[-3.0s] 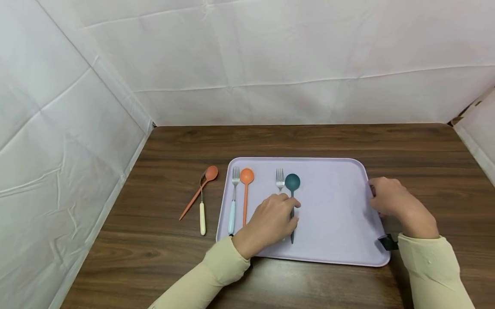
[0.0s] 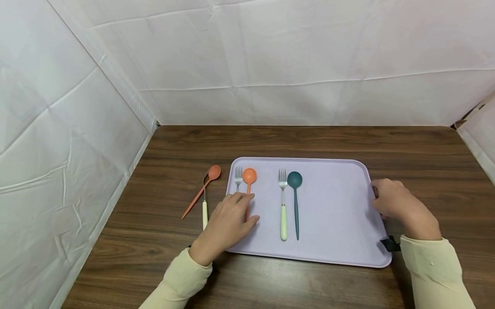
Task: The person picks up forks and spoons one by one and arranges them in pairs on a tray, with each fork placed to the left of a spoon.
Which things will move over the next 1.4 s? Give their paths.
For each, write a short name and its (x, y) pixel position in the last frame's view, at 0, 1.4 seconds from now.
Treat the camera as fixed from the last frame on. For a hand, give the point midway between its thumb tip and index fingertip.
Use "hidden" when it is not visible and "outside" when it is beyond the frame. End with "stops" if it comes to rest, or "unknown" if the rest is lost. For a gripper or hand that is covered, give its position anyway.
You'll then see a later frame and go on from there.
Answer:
left hand: (258, 205) (234, 200)

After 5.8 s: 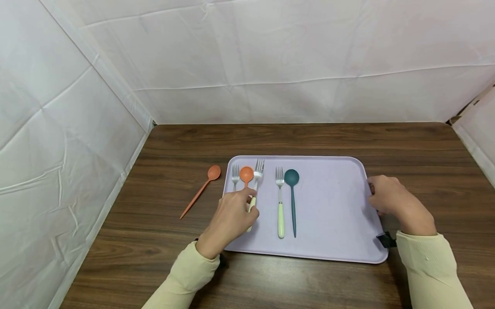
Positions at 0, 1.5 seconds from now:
fork with yellow handle: (254, 195) (284, 194)
left hand: (257, 199) (286, 200)

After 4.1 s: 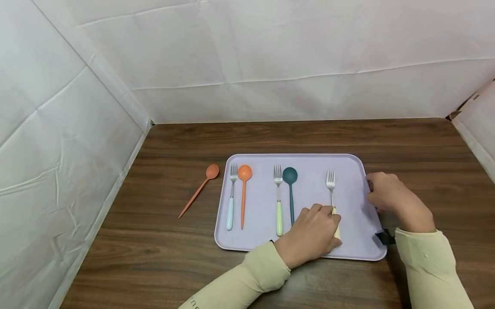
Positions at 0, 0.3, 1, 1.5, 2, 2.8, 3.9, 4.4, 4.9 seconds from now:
coral orange spoon: (200, 189) (200, 189) (200, 189) (200, 189) (200, 189) (200, 189) (200, 188) (205, 187) (224, 184)
left hand: (337, 229) (340, 229) (323, 216) (294, 203) (270, 196) (231, 185) (200, 196) (206, 194) (226, 189)

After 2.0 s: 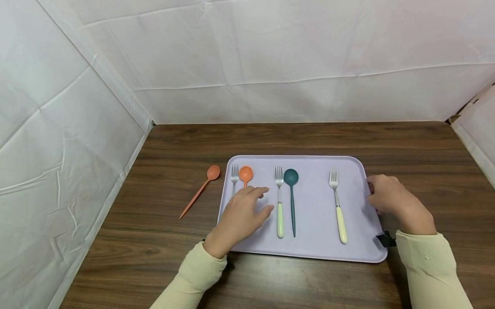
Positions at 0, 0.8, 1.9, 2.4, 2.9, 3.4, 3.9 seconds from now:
coral orange spoon: (201, 189) (201, 189) (203, 189) (208, 188) (227, 185) (250, 188) hidden
left hand: (272, 197) (233, 186) (201, 197) (207, 195) (227, 190) (248, 191) unknown

